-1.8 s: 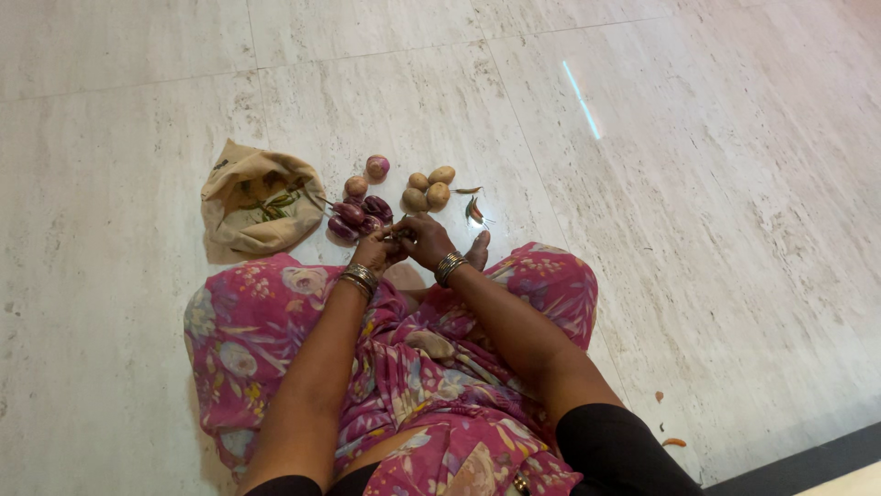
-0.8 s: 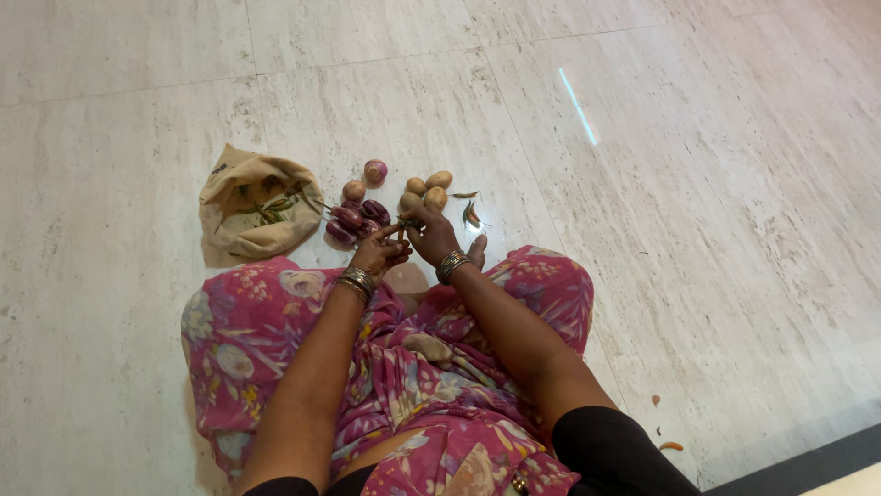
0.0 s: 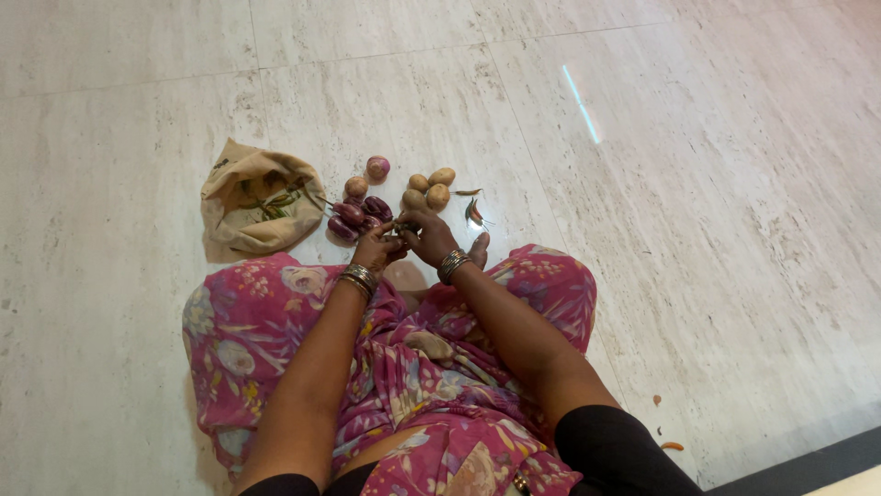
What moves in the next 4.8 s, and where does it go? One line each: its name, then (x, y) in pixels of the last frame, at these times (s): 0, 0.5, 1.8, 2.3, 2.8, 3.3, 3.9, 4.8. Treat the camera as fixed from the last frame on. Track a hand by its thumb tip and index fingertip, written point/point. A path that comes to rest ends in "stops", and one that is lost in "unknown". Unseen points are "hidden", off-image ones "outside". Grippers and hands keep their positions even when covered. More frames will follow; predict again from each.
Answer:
left hand: (400, 241)/(400, 222) (404, 242)/(404, 226) (405, 244)/(406, 231) (402, 245)/(399, 234) (409, 249)/(409, 240) (400, 244)/(397, 229) stops

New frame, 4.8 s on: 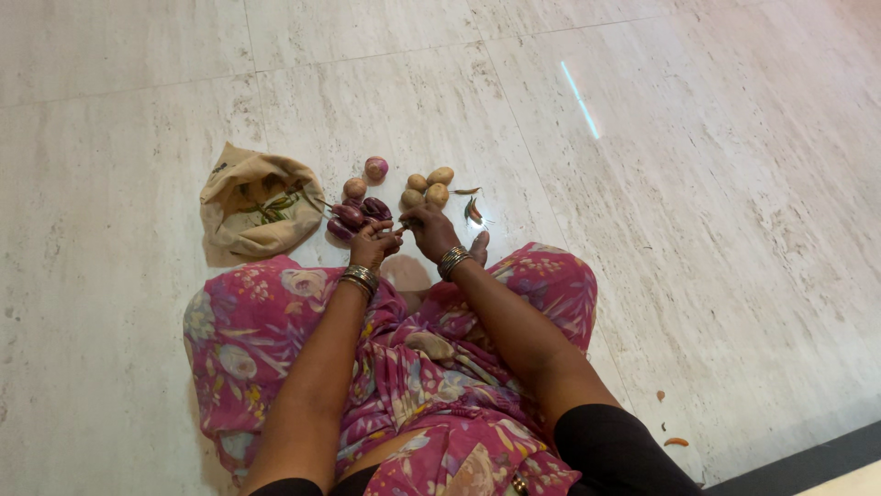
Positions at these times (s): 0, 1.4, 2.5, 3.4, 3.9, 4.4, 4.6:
bunch of green chilies: (407, 225) (412, 221) (412, 222) (480, 188) (431, 215) (417, 234) (417, 231)
orange-red chili: hidden (398, 232) (405, 235) (456, 213) stops
left hand: (397, 236)/(391, 224) (394, 238)/(400, 230) (402, 241)/(405, 236) (391, 248)/(394, 239) (344, 182)/(346, 178) (272, 230)/(270, 220) (286, 239)/(285, 217)
right hand: (409, 222)/(404, 216) (409, 220)/(401, 214) (405, 228)/(401, 216) (474, 191)/(477, 180) (428, 220)/(426, 214) (424, 240)/(415, 238) (423, 237)/(416, 235)

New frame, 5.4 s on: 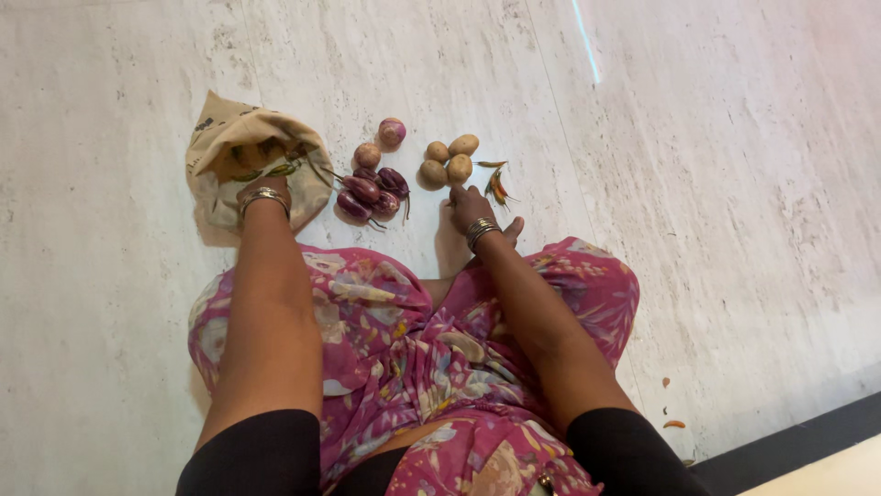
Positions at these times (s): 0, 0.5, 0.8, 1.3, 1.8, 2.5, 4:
bunch of green chilies: (452, 201) (501, 175) (500, 165) (496, 155) (499, 160) (452, 193) (451, 204)
yellowish-green chili: hidden hidden hidden hidden (283, 134) (355, 132) (435, 200)
left hand: (282, 197)/(282, 184) (270, 189)/(265, 177) (281, 188)/(280, 174) (275, 157)/(264, 149) (269, 137)/(264, 134) (342, 137)/(338, 134) (430, 217)/(434, 201)
right hand: (454, 204)/(453, 197) (498, 177)/(503, 168) (495, 164)/(497, 158) (489, 155)/(490, 147) (488, 163)/(489, 150) (459, 200)/(453, 184) (442, 204)/(441, 194)

